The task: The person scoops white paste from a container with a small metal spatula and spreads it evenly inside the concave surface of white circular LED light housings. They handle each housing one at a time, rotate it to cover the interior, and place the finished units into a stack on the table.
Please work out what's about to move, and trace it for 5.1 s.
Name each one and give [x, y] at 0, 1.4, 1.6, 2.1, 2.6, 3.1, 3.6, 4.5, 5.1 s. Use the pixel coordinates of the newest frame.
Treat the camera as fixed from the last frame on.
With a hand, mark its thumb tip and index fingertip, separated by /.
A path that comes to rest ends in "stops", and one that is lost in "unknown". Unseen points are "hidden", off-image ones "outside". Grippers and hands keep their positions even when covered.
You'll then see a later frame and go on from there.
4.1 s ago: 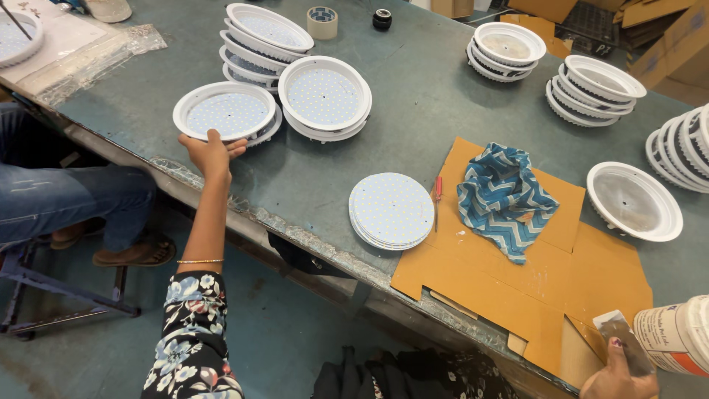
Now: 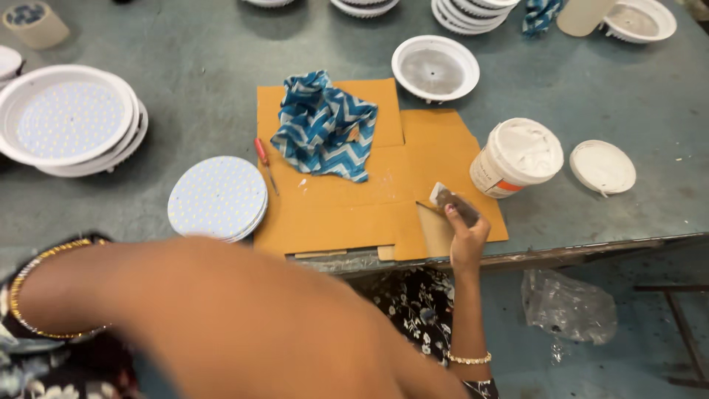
white round light housing with metal interior: [435, 69] [351, 179] [336, 190] [340, 191] [347, 190] stops
small metal spatula: [453, 204] [438, 203] [432, 204] [419, 196] [398, 198] stops
left hand: outside [310, 166]/[316, 140] [300, 175]/[304, 152] [316, 170]/[313, 178] [317, 165]/[314, 172] [320, 163]/[323, 156] [320, 164]/[324, 156] [322, 165]/[327, 161] [322, 163]/[332, 167]
right hand: [449, 208]/[454, 197] [434, 204]/[436, 195] [426, 206]/[429, 197] [410, 200]/[415, 192] [393, 199]/[396, 191] [392, 197]/[392, 188] [393, 195]/[393, 188] [398, 199]/[398, 193] [397, 198]/[399, 191]

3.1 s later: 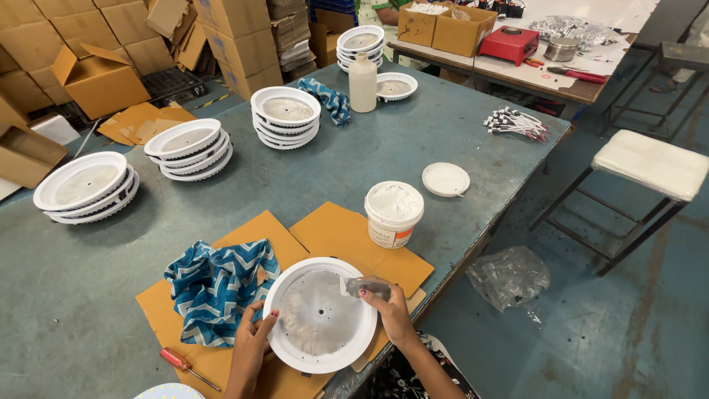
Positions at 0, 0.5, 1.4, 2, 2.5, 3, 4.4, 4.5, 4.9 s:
white round light housing with metal interior: [321, 315] [321, 313] [324, 312] [322, 314] [324, 311] [325, 311] [320, 315] [319, 317] [294, 324]
small metal spatula: [366, 288] [365, 287] [367, 286] [367, 286] [372, 284] [371, 284] [369, 287] [368, 288] [405, 198]
left hand: [274, 312]/[271, 303] [275, 313]/[272, 302] [277, 312]/[278, 305] [276, 310]/[286, 307] [272, 305]/[289, 304] [270, 304]/[287, 307] [276, 307]/[286, 309] [275, 310]/[284, 309] [255, 323]/[272, 306]
right hand: [362, 294]/[356, 286] [362, 292]/[356, 286] [366, 292]/[362, 287] [366, 292]/[362, 284] [370, 289]/[367, 280] [369, 287]/[365, 279] [367, 293]/[365, 283] [366, 294]/[362, 285] [403, 206]/[400, 197]

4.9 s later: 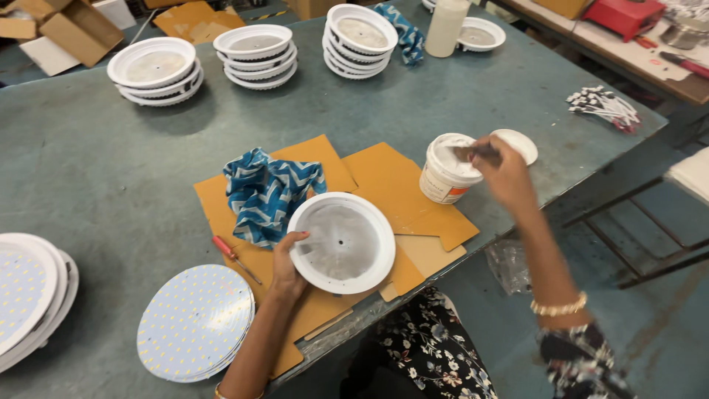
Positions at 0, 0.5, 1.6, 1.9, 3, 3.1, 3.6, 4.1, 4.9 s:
white round light housing with metal interior: [341, 243] [340, 241] [337, 240] [337, 240] [339, 239] [339, 240] [338, 241] [339, 240] [360, 242]
small metal spatula: [474, 153] [458, 151] [465, 142] [469, 140] [467, 136] [467, 136] [457, 130] [364, 216] [388, 223]
left hand: [304, 234]/[318, 225] [300, 227]/[314, 219] [296, 224]/[313, 216] [297, 223]/[312, 216] [297, 227]/[313, 220] [297, 227]/[313, 220] [297, 227]/[313, 219] [301, 227]/[314, 222] [325, 221]/[330, 205]
right hand: [470, 161]/[469, 152] [462, 154]/[448, 148] [455, 156]/[449, 133] [459, 148]/[459, 131] [454, 139]/[465, 121] [453, 137]/[465, 121] [451, 129]/[455, 118] [372, 226]/[363, 213] [398, 231]/[388, 217]

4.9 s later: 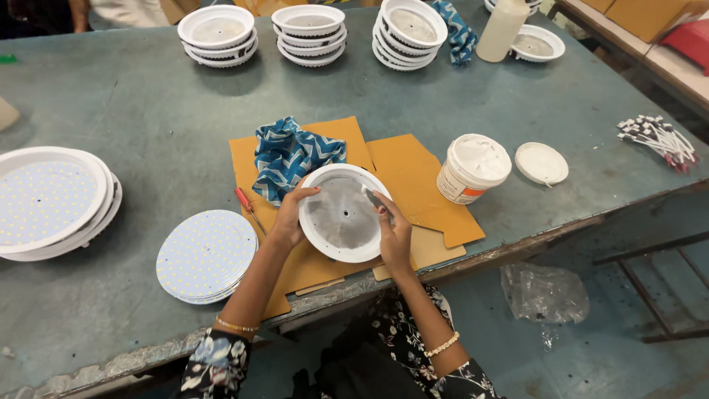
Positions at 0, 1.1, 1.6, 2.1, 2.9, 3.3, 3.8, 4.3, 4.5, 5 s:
white round light housing with metal interior: [346, 213] [347, 241] [347, 239] [350, 241] [357, 244] [355, 243] [355, 244] [363, 247] [369, 250] [370, 248]
small metal spatula: [374, 201] [366, 238] [502, 138] [476, 149] [507, 137] [505, 134] [376, 234] [405, 235] [401, 222] [377, 222]
left hand: [316, 187]/[325, 175] [309, 232]/[312, 212] [316, 231]/[313, 208] [322, 234]/[316, 210] [325, 235]/[321, 212] [325, 233]/[320, 211] [321, 230]/[320, 212] [334, 232]/[333, 214] [347, 237]/[345, 216] [350, 221]/[353, 204]
right hand: [381, 209]/[376, 196] [373, 275]/[363, 248] [504, 146]/[499, 136] [481, 145]/[476, 136] [515, 139]/[510, 129] [508, 142]/[504, 128] [386, 249]/[379, 227] [405, 231]/[409, 234] [400, 218]/[403, 229] [370, 228]/[367, 212]

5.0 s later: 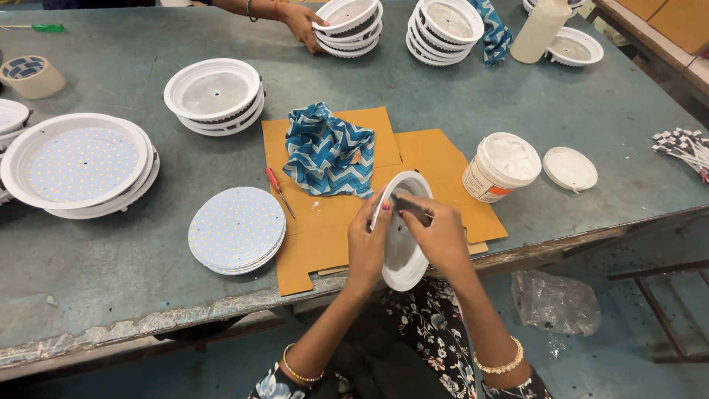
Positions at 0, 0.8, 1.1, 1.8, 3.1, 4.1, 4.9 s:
small metal spatula: [411, 208] [421, 227] [424, 251] [443, 206] [405, 265] [421, 239] [421, 254]
left hand: [387, 204]/[389, 189] [375, 187]/[378, 178] [388, 196]/[390, 188] [377, 198]/[376, 183] [373, 210]/[382, 200] [369, 206]/[381, 200] [366, 211]/[374, 197]
right hand: [404, 213]/[402, 199] [433, 236]/[422, 222] [426, 256]/[422, 242] [439, 206]/[444, 197] [417, 267]/[405, 253] [425, 248]/[408, 236] [418, 257]/[413, 246]

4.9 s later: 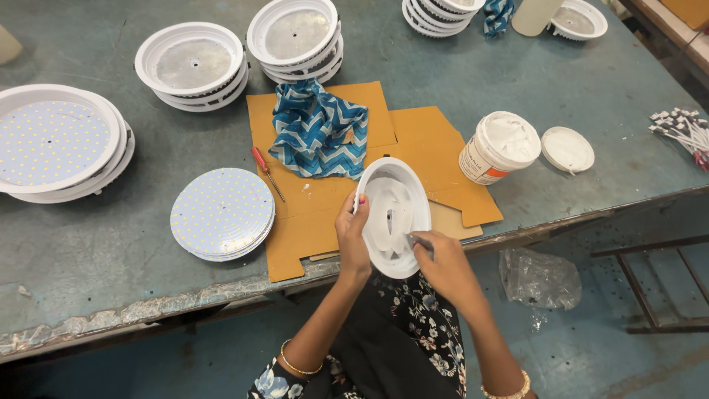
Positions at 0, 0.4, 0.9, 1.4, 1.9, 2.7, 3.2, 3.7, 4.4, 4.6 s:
white round light housing with metal interior: [392, 217] [394, 225] [392, 228] [400, 235] [398, 231] [395, 221] [393, 220] [395, 217] stops
small metal spatula: [419, 242] [411, 209] [419, 220] [400, 190] [409, 188] [420, 213] [411, 201] [432, 224] [378, 217] [387, 251]
left hand: [363, 198]/[372, 183] [365, 210]/[371, 191] [359, 211]/[369, 192] [372, 219]/[378, 198] [363, 210]/[377, 193] [358, 195]/[372, 187] [356, 195]/[373, 187] [358, 192]/[373, 183] [358, 189]/[374, 182] [353, 181]/[372, 178]
right hand: [416, 245]/[410, 233] [410, 212]/[407, 202] [416, 219]/[415, 208] [392, 198]/[398, 190] [401, 194]/[409, 196] [425, 222]/[414, 203] [410, 210]/[402, 194] [425, 234]/[420, 219] [390, 225]/[373, 208] [407, 252]/[383, 238]

